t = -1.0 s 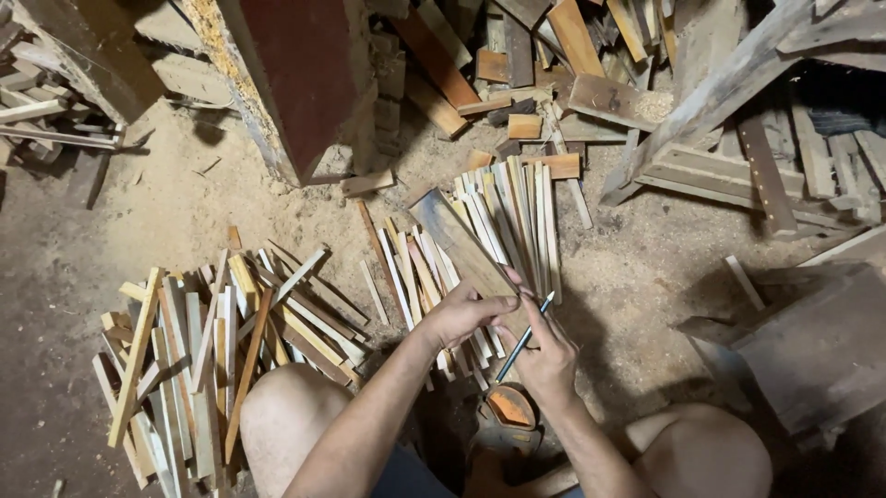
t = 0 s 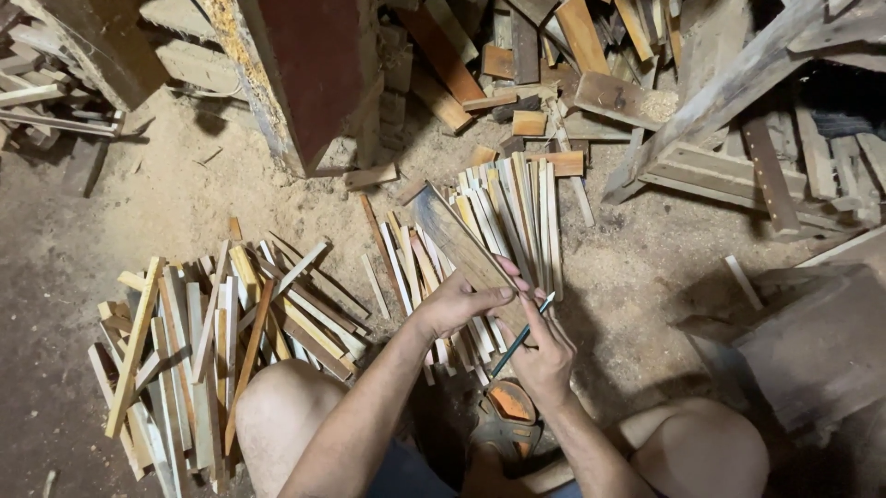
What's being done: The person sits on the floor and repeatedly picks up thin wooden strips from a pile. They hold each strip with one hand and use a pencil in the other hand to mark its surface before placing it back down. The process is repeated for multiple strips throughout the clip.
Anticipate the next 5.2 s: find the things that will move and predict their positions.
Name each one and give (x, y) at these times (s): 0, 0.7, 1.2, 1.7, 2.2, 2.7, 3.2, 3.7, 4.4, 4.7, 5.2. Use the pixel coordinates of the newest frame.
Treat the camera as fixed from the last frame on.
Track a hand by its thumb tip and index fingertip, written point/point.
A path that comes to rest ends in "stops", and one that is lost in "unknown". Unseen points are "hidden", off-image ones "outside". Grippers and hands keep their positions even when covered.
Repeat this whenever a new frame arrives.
flat wooden template board with end block: (471, 259) (482, 276) (436, 277) (390, 276) (450, 308) (403, 288) (447, 259) (464, 246) (381, 288) (391, 282) (440, 242)
dark green pencil: (521, 336) (551, 277) (557, 322) (570, 337) (504, 290) (520, 330) (488, 319) (495, 310) (432, 334) (439, 328) (485, 305)
thin pale wooden strip: (480, 245) (499, 269) (443, 257) (403, 265) (470, 297) (419, 281) hidden hidden hidden hidden hidden
yellow wooden strip: (310, 329) (310, 329) (310, 329) (310, 329) (310, 329) (310, 329) (310, 329) (310, 329) (297, 314) (312, 306) (377, 299)
left hand: (518, 292)/(520, 268) (516, 343)/(523, 328) (484, 309)/(487, 278) (441, 302)/(442, 270) (483, 354)/(487, 338) (439, 318)/(441, 294) (464, 291)/(453, 285) (459, 287)/(462, 288) (328, 329)/(311, 332) (346, 311)/(328, 322) (416, 297)/(418, 309)
right hand: (501, 320)/(522, 297) (544, 238)/(499, 233) (529, 284)/(497, 302) (547, 304)/(524, 313) (479, 244)/(442, 246) (493, 296)/(473, 313) (464, 324)/(478, 298) (476, 310)/(493, 289) (403, 346)/(421, 318) (407, 339)/(423, 314) (446, 307)/(466, 293)

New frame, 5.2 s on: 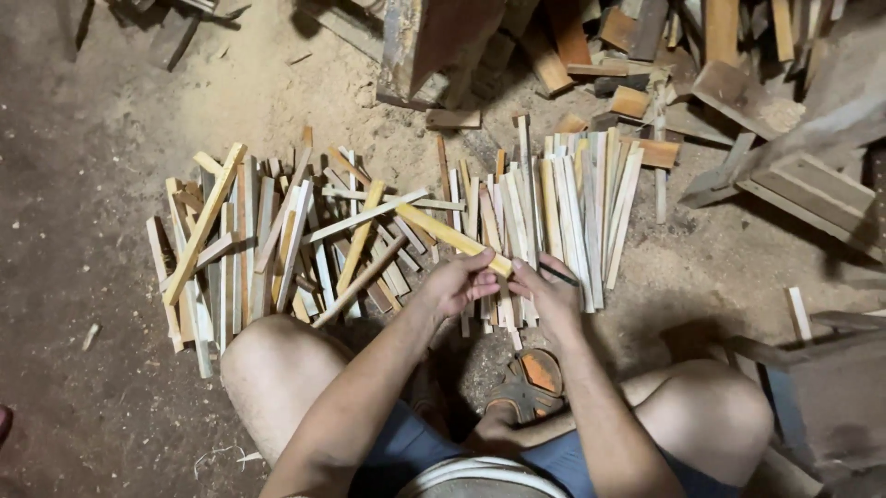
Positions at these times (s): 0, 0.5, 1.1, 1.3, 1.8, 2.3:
flat wooden template board with end block: (529, 201) (594, 206) (490, 236) (489, 237) (478, 234) (474, 233)
dark green pencil: (558, 274) (616, 308) (550, 325) (548, 326) (542, 320) (552, 326)
yellow wooden strip: (454, 241) (490, 229) (501, 221) (501, 221) (490, 216) (487, 227)
left hand: (493, 249)/(489, 262) (520, 250)/(521, 224) (546, 291)/(548, 257) (543, 287)/(543, 252) (528, 269)/(530, 239) (524, 265)/(523, 232)
right hand: (520, 266)/(538, 259) (572, 291)/(607, 262) (519, 307)/(545, 280) (517, 306)/(542, 282) (511, 306)/(536, 287) (522, 309)/(548, 284)

